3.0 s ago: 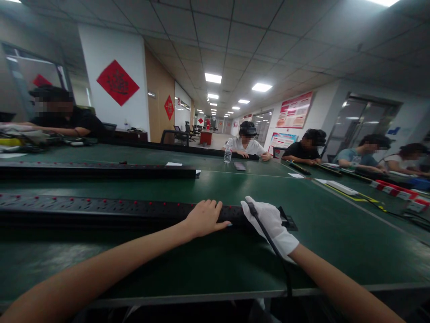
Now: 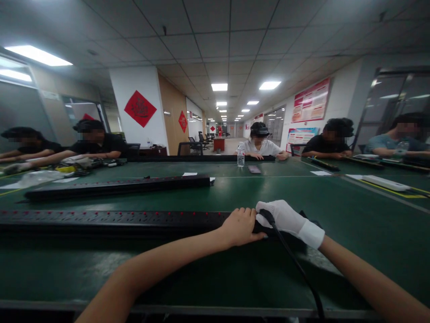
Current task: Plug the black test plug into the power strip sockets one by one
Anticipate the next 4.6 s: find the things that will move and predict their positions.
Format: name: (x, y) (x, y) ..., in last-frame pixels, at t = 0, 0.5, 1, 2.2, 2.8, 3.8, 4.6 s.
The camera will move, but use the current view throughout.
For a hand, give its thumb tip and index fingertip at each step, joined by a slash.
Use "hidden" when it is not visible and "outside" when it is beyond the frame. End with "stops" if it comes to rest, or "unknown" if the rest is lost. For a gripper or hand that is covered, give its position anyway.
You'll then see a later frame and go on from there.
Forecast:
black test plug with cable: (266, 214) (265, 215) (266, 216) (266, 215) (266, 216) (258, 207) (264, 210)
long black power strip with red indicators: (158, 223) (158, 223) (158, 223) (158, 223) (159, 223) (154, 209) (157, 212)
left hand: (267, 237)/(256, 215) (267, 237)/(256, 216) (267, 236)/(256, 215) (258, 236)/(256, 213) (211, 227)/(206, 209) (202, 215)/(198, 201) (196, 216)/(190, 205)
right hand: (258, 217)/(261, 216) (257, 216)/(261, 217) (258, 217)/(261, 217) (257, 215)/(262, 216) (257, 215)/(262, 217) (250, 206)/(254, 206) (256, 206)/(261, 209)

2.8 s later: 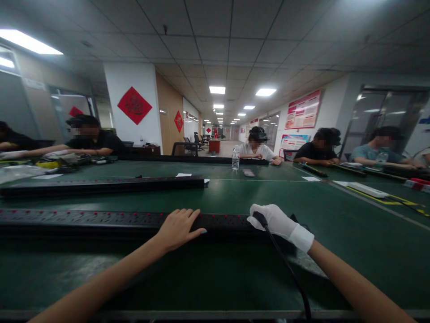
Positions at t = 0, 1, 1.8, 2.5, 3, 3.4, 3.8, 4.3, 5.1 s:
black test plug with cable: (259, 218) (252, 209) (257, 212) (265, 212) (269, 206) (248, 204) (257, 206) (252, 209) (251, 211)
long black power strip with red indicators: (152, 223) (145, 209) (149, 211) (148, 217) (150, 218) (138, 219) stops
left hand: (205, 228)/(201, 210) (196, 216)/(192, 202) (190, 216)/(183, 205) (200, 223)/(199, 202) (240, 229)/(239, 204) (241, 229)/(242, 206) stops
right hand: (251, 217)/(255, 218) (244, 208)/(248, 208) (250, 207)/(254, 210) (257, 211)/(261, 211) (259, 203)/(261, 205) (243, 201)/(247, 205) (249, 203)/(248, 204) (244, 205)/(241, 203) (244, 212)/(241, 204)

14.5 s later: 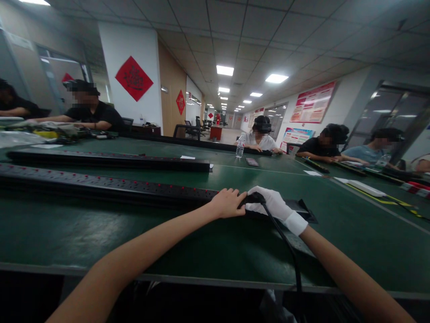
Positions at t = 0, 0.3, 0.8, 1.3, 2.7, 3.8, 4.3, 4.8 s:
black test plug with cable: (257, 198) (258, 198) (277, 185) (251, 189) (247, 198) stops
left hand: (247, 207)/(248, 193) (248, 209)/(247, 193) (250, 209)/(248, 193) (242, 211)/(237, 192) (240, 206)/(237, 195) stops
right hand: (250, 204)/(250, 195) (251, 198)/(250, 196) (266, 179)/(258, 179) (243, 189)/(239, 188) (242, 194)/(240, 192) (241, 200)/(239, 192) (242, 202)/(238, 192) (243, 203)/(238, 192)

